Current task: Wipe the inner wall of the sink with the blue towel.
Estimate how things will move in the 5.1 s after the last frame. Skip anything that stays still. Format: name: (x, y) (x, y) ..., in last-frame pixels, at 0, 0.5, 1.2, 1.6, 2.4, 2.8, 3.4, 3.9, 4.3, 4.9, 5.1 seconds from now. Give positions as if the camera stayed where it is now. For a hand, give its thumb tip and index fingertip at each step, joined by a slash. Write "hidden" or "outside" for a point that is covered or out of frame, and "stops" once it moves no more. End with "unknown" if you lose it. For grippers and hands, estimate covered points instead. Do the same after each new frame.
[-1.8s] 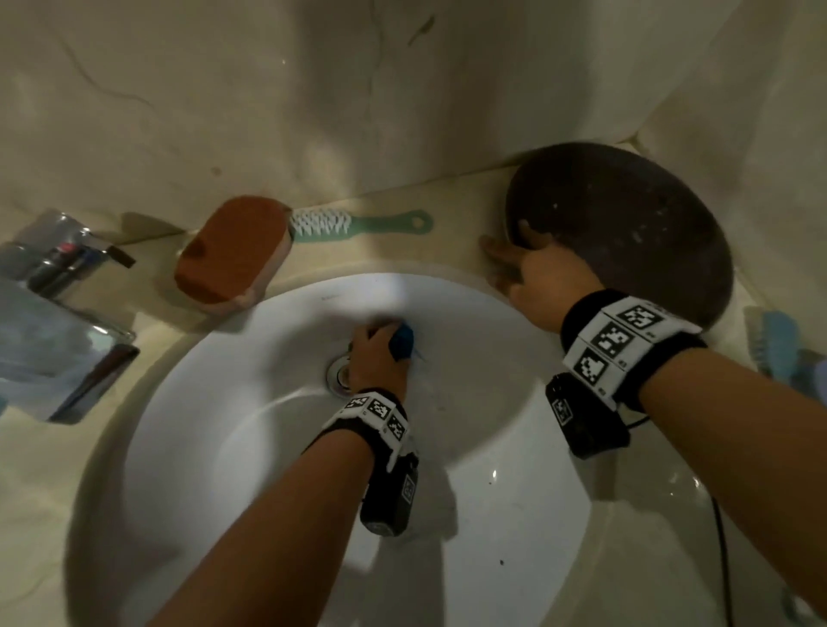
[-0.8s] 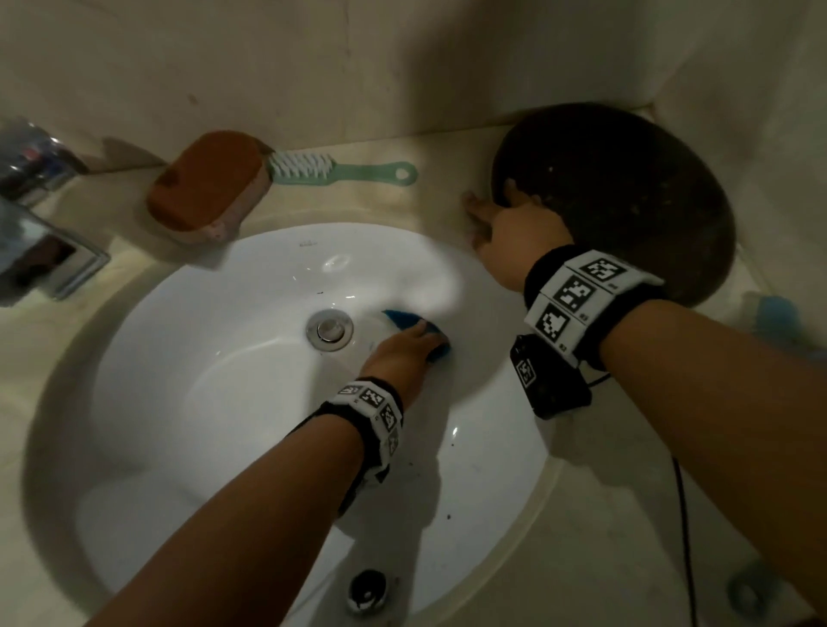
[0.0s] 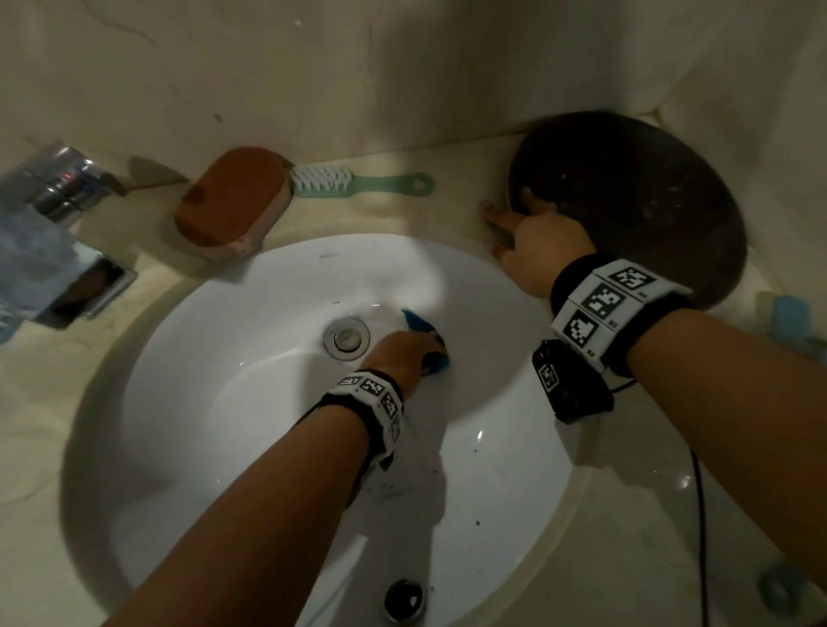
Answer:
blue towel: (430, 344) (440, 359) (488, 452) (509, 461) (430, 515) (451, 442) (507, 547) outside (424, 508) outside (477, 512)
left hand: (432, 358)/(446, 343) (433, 374)/(453, 356) (483, 454)/(488, 429) (514, 461)/(511, 433) (424, 518)/(437, 510) (427, 453)/(447, 395) (424, 490)/(413, 518) unknown
right hand: (491, 239)/(483, 199) (489, 241)/(482, 202) (578, 402)/(580, 333) (598, 391)/(597, 330) (606, 401)/(599, 339) (555, 434)/(506, 369) (533, 451)/(539, 452) (460, 506)/(385, 348) (489, 331)/(584, 368) unknown

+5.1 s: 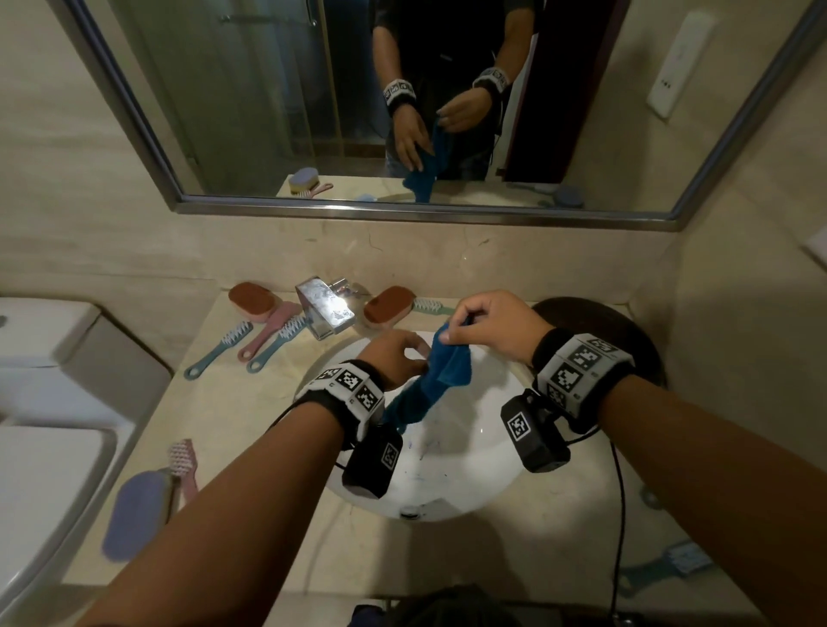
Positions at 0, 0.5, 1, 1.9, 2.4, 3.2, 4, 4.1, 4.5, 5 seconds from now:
blue towel: (437, 374) (429, 390) (440, 379) (395, 392) (410, 400) (357, 418) (351, 437) (355, 445) (399, 386) (426, 384)
left hand: (427, 362)/(432, 353) (428, 332)/(431, 324) (429, 385)/(429, 341) (385, 385)/(387, 388) (341, 484)/(309, 416) (333, 510)/(283, 426) stops
right hand: (442, 338)/(450, 335) (457, 370)/(450, 346) (442, 349)/(442, 346) (389, 398)/(391, 372) (416, 399)/(402, 395) (364, 419)/(350, 408) (360, 447)/(353, 440) (367, 450)/(356, 448) (404, 397)/(399, 400) (431, 388)/(427, 373)

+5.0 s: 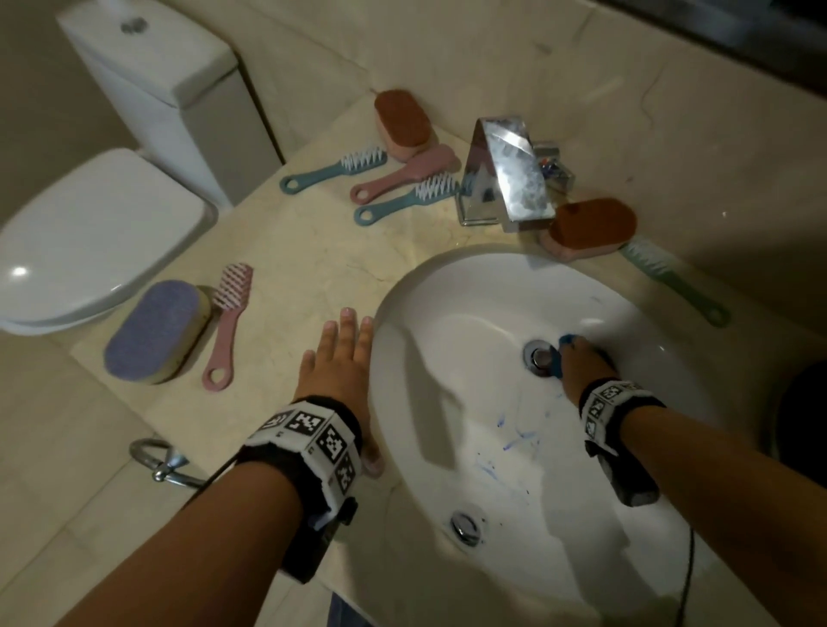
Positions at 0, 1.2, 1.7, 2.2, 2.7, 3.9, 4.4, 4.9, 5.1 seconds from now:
blue towel: (558, 357) (482, 385) (494, 353) (473, 359) (518, 373) (533, 428) (539, 458) (498, 424) (468, 461)
right hand: (564, 368)/(569, 343) (484, 402)/(478, 394) (496, 369)/(500, 361) (471, 368)/(482, 372) (513, 378)/(513, 378) (544, 442)/(514, 414) (539, 465)/(521, 449) (493, 428)/(504, 445) (482, 461)/(456, 454)

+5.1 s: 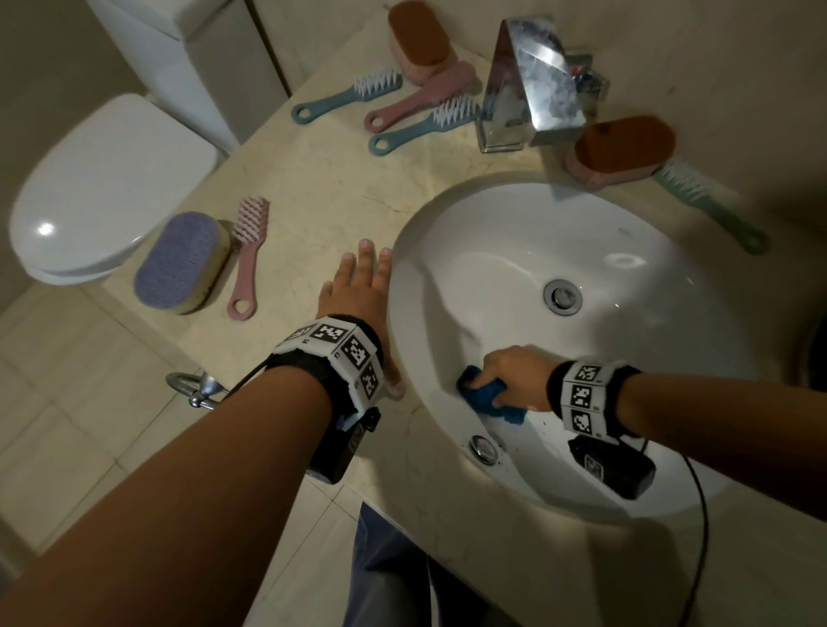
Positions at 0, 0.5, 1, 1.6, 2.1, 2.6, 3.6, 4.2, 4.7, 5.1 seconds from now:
blue towel: (486, 394) (467, 398) (492, 363) (554, 355) (558, 427) (517, 435) (520, 471) (507, 357) (510, 381) (514, 463)
right hand: (500, 394)/(474, 388) (482, 405)/(449, 397) (507, 371)/(477, 351) (553, 358)/(552, 353) (561, 436)/(536, 415) (513, 446)/(491, 434) (520, 487)/(493, 467) (513, 354)/(499, 355) (510, 387)/(487, 370) (513, 468)/(505, 446)

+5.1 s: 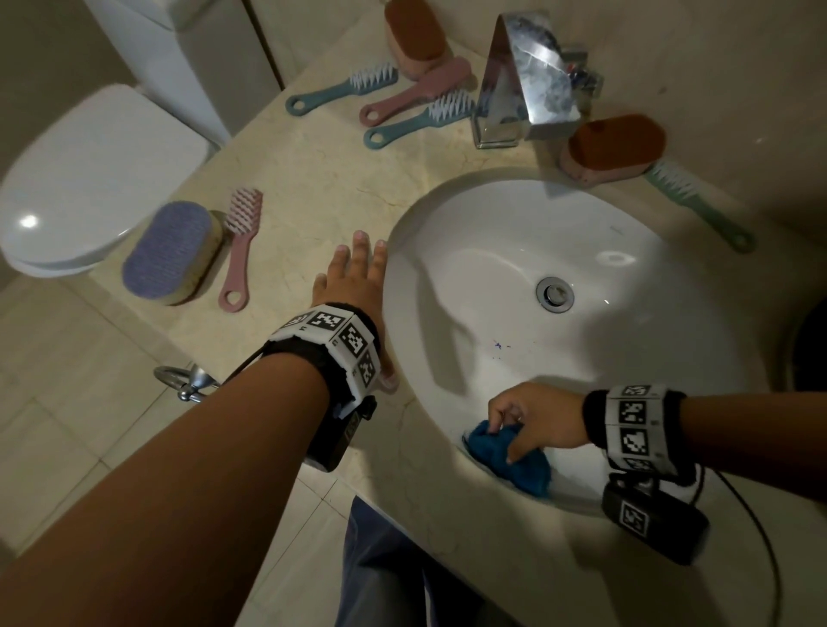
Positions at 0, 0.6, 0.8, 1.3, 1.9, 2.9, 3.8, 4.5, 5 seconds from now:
blue towel: (507, 456) (462, 423) (479, 379) (511, 393) (497, 333) (581, 396) (551, 302) (535, 309) (583, 293)
right hand: (505, 461)/(498, 440) (456, 416)/(436, 402) (475, 378)/(459, 360) (509, 391)/(485, 374) (501, 328)/(485, 316) (572, 396)/(572, 385) (556, 307)/(550, 307) (534, 311)/(527, 300) (582, 295)/(585, 287)

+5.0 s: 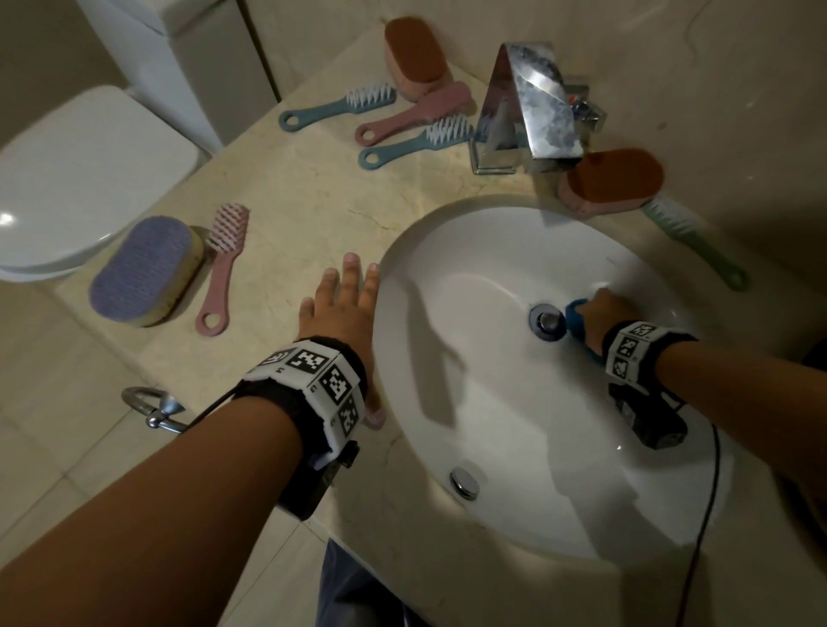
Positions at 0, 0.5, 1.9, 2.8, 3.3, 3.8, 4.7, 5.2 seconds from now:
blue towel: (576, 322) (526, 315) (562, 509) (588, 495) outside hidden hidden hidden
left hand: (374, 414)/(369, 261) (374, 416)/(370, 261) (373, 413)/(370, 262) (475, 473)/(487, 349) unknown
right hand: (576, 325)/(578, 316) (522, 289)/(535, 306) (568, 517)/(527, 492) (610, 480)/(597, 444) unknown

